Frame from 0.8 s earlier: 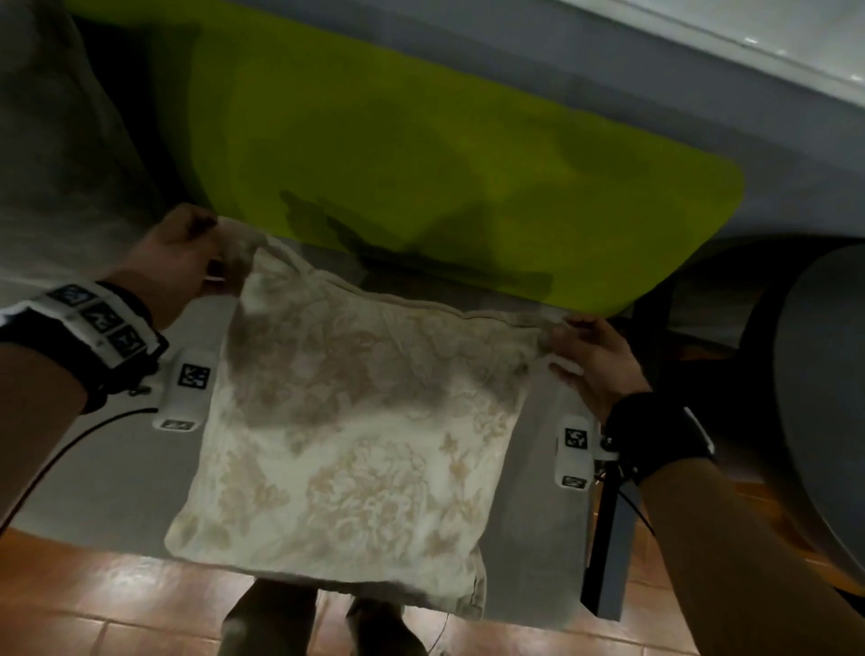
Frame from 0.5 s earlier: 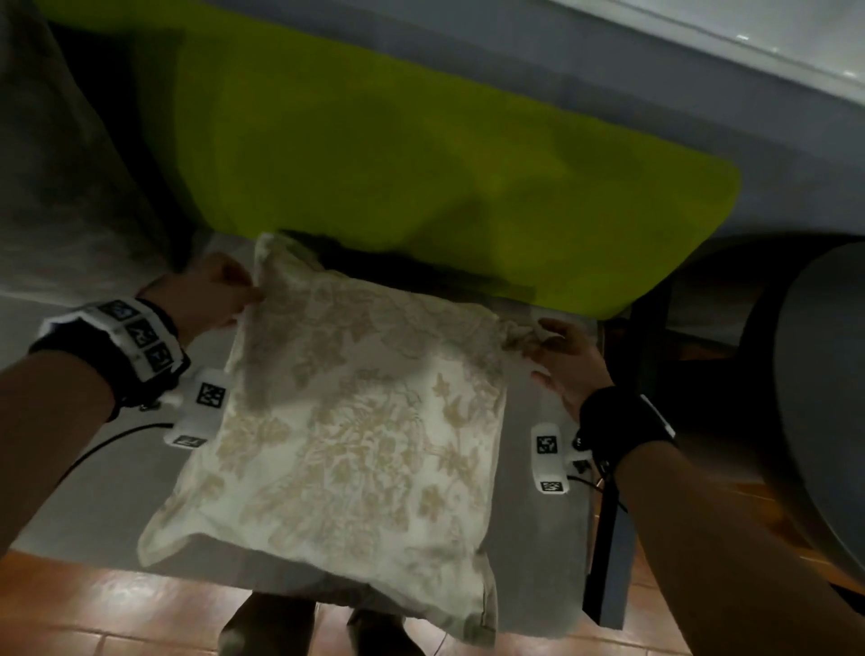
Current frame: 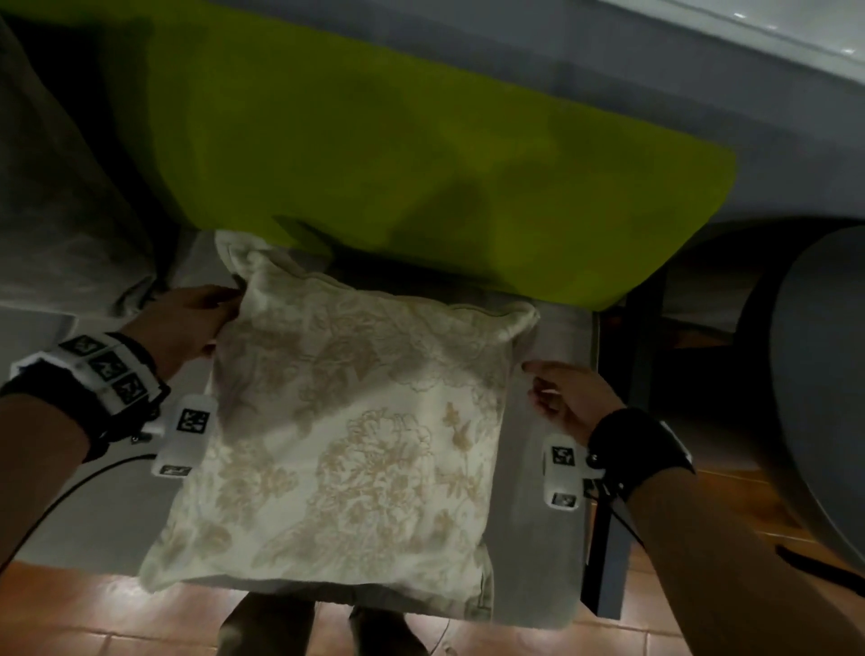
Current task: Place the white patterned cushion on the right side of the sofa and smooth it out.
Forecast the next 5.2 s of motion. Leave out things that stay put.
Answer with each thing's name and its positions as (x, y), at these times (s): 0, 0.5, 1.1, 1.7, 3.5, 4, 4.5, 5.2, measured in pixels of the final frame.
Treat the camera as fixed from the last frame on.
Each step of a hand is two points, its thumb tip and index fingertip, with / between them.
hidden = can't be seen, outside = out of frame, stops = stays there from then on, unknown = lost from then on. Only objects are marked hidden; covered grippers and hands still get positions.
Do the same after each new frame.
white floral patterned cushion: (354, 433) (355, 433) (344, 424) (356, 405) (363, 396) (361, 408) (362, 398) (358, 421)
left hand: (248, 296)/(251, 298) (210, 301)/(217, 308) (324, 346)/(329, 258) (336, 346)/(341, 295) (345, 319)/(374, 289) (310, 279)/(298, 266) (323, 421)/(339, 355) (258, 403)/(240, 356)
right hand: (530, 367)/(525, 370) (534, 367)/(534, 377) (434, 371)/(436, 308) (422, 364)/(440, 316) (441, 350)/(444, 302) (465, 330)/(492, 315) (378, 436)/(388, 367) (460, 419)/(494, 381)

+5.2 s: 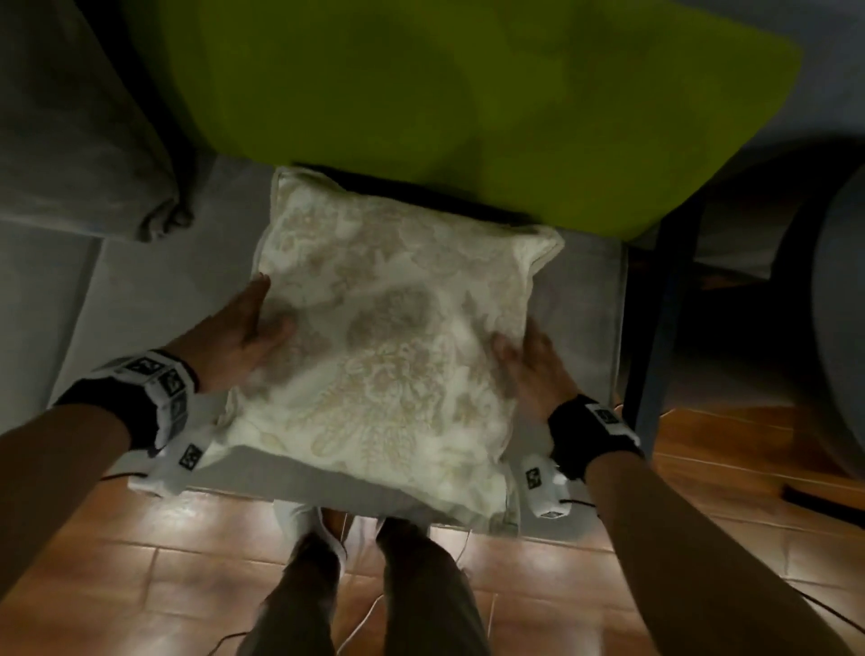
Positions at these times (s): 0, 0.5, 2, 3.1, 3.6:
white floral patterned cushion: (389, 338) (382, 347) (381, 351) (601, 164) (588, 175)
left hand: (292, 316)/(270, 275) (318, 388)/(295, 311) (290, 260)/(265, 264) (501, 215)/(421, 101) (494, 211)/(418, 107)
right hand: (491, 335)/(522, 305) (425, 429)/(463, 366) (516, 329)/(571, 328) (687, 265)/(755, 197) (672, 259)/(726, 199)

